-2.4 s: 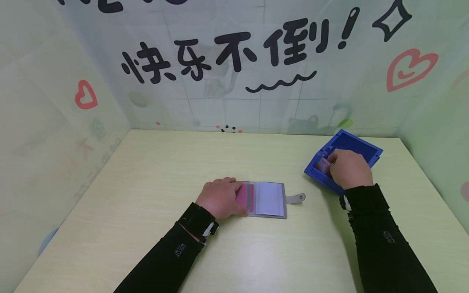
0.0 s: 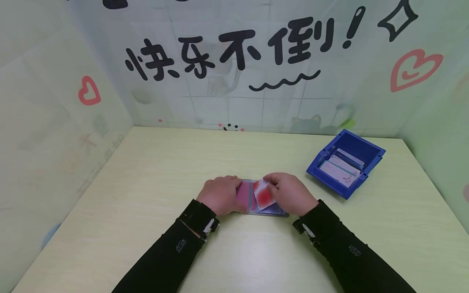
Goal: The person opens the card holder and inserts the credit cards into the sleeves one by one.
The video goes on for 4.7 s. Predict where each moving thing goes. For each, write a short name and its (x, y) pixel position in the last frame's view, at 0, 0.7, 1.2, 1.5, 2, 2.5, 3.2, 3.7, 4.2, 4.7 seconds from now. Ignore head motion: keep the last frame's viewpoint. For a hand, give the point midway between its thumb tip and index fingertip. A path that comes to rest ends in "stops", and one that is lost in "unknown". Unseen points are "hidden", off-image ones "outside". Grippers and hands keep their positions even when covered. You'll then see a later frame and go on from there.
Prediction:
gray card holder with clear sleeves: (255, 208) (252, 211) (252, 211) (253, 211) (256, 211) (260, 184) (261, 184) (261, 184) (261, 183) (260, 197)
white card with red circles: (263, 195) (259, 194) (257, 194) (255, 194) (251, 194) stops
right hand: (262, 181) (258, 193) (258, 194) (256, 195) (254, 195) (250, 197) (248, 199) (246, 202) (246, 198) (262, 181)

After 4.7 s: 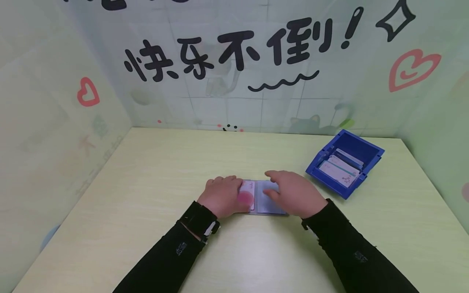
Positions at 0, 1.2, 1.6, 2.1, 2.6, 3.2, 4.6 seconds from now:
pale pink floral card: (336, 173) (336, 173) (325, 169) stops
right hand: (261, 181) (324, 162) (327, 166) (329, 173) (329, 176) (330, 175) (322, 168)

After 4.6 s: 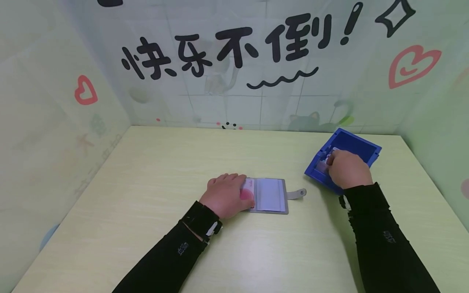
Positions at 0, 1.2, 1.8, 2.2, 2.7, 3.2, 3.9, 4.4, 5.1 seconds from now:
pale pink floral card: (323, 166) (326, 161) (329, 151) (310, 160) (277, 172) (265, 178) (254, 181) (251, 185) (250, 189)
left hand: (247, 188) (247, 188) (247, 187) (249, 184) (253, 176) (253, 173) (245, 172) (242, 174) (243, 179)
right hand: (321, 166) (328, 156) (329, 151) (310, 152) (280, 167) (269, 173) (270, 178) (270, 193) (270, 197)

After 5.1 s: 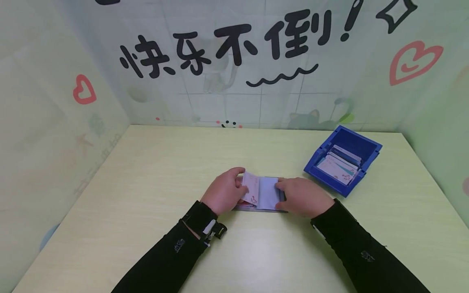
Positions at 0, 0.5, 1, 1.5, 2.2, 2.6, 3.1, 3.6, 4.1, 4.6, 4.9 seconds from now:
gray card holder with clear sleeves: (263, 195) (264, 195) (264, 196) (266, 196) (268, 198) (267, 206) (255, 195) (256, 182) stops
pale pink floral card: (250, 188) (251, 189) (252, 190) (254, 191) (256, 191) (261, 192) (265, 192) (267, 193) stops
left hand: (243, 177) (243, 179) (245, 180) (245, 181) (245, 182) (251, 189) (253, 189) (255, 191) (257, 192) stops

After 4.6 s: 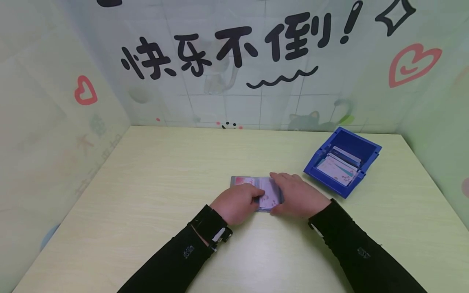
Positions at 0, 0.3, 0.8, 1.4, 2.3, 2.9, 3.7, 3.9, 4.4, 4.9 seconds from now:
gray card holder with clear sleeves: (257, 184) (258, 184) (259, 197) stops
white card with red circles: (244, 181) (244, 181) (249, 195) (251, 197) stops
left hand: (258, 197) (257, 196) (244, 190) stops
right hand: (267, 191) (267, 191) (267, 194) (268, 198) (267, 188) (268, 185) (266, 179) (264, 179) (259, 184) (254, 187)

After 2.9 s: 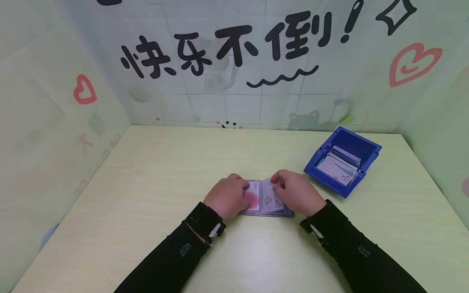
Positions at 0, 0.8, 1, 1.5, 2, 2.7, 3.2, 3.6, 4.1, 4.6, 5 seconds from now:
pale pink floral card: (272, 196) (271, 195) (270, 194) (267, 192) (260, 192) (252, 195) stops
right hand: (268, 185) (266, 178) (264, 179) (259, 183) (254, 187) (255, 195) (254, 199) (255, 197) (273, 181) (302, 164) (325, 158)

